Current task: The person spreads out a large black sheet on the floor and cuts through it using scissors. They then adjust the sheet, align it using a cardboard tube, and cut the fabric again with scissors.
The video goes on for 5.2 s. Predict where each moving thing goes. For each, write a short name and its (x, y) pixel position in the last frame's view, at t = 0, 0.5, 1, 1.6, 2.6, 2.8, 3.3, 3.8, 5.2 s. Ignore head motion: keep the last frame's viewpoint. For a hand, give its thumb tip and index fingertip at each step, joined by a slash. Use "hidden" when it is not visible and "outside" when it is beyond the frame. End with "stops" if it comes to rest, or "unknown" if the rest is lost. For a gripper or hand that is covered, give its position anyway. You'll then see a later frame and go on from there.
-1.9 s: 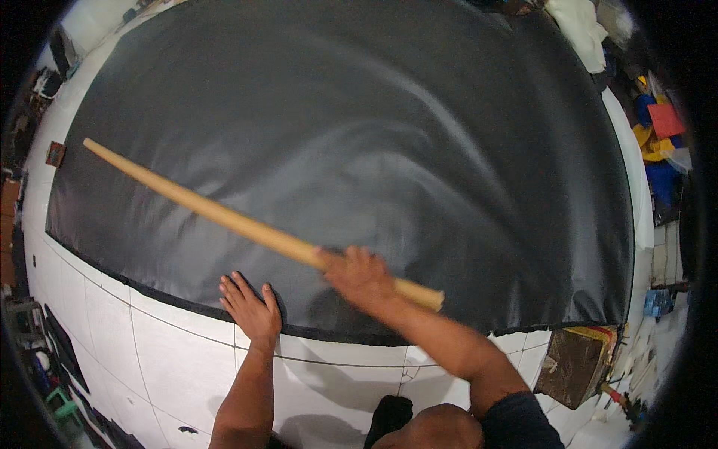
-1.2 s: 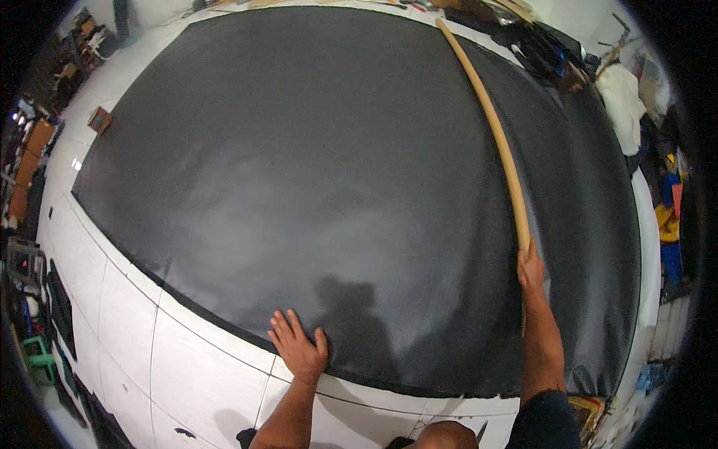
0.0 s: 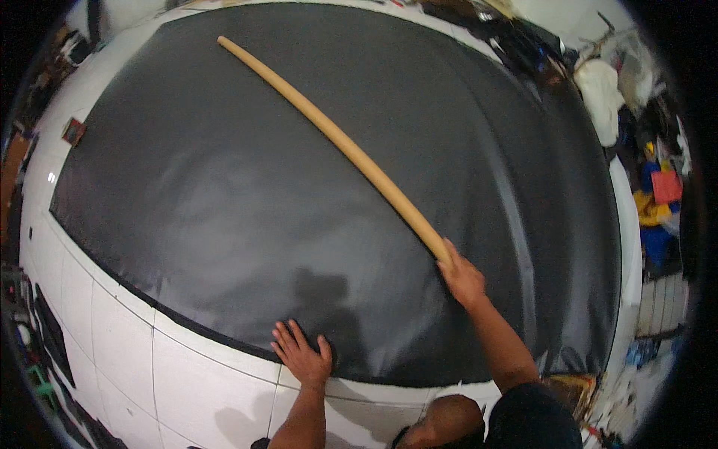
long cardboard tube: (350, 149) (511, 209) (512, 212) (243, 223) (203, 347) stops
large black sheet: (342, 185) (342, 185) (408, 226) (326, 233) (322, 225) (318, 218) (297, 216) (296, 209) (412, 236)
left hand: (319, 340)/(290, 323) (313, 331)/(286, 316) (306, 336)/(299, 314) (289, 346)/(281, 328) (178, 318)/(164, 315) (162, 298)/(153, 294) (160, 293)/(151, 290) (151, 292)/(146, 291) (350, 371)/(358, 352)
right hand: (441, 265)/(450, 240) (519, 283)/(532, 270) (511, 303)/(526, 289) (371, 362)/(368, 335) (376, 384)/(384, 363) (378, 385)/(385, 364) (386, 387)/(392, 366) (387, 387)/(392, 366) (376, 389)/(385, 366)

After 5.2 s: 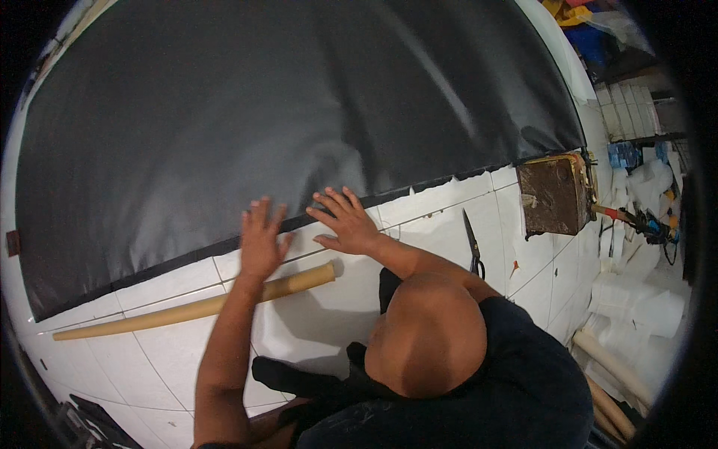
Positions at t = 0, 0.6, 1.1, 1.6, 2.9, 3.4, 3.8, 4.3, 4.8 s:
black scissors: (473, 247) (472, 248) (470, 249) (445, 250) (391, 237) (389, 231) (385, 216) (379, 189) (376, 159)
large black sheet: (297, 101) (297, 101) (307, 92) (289, 86) (307, 107) (303, 108) (306, 107) (306, 99) (308, 93)
left hand: (278, 233)/(272, 208) (347, 216)/(349, 201) (351, 213)/(351, 204) (358, 214)/(357, 203) (358, 208)/(357, 200) (357, 211)/(358, 199) (350, 220)/(357, 200) (347, 225)/(352, 199) (348, 229)/(350, 203)
right hand: (317, 240)/(308, 208) (419, 187)/(423, 165) (464, 287)/(472, 280) (434, 284)/(437, 282) (374, 265)/(379, 270) (376, 261)/(379, 267) (367, 244)/(374, 251) (360, 215)/(362, 229) (351, 187)/(356, 203)

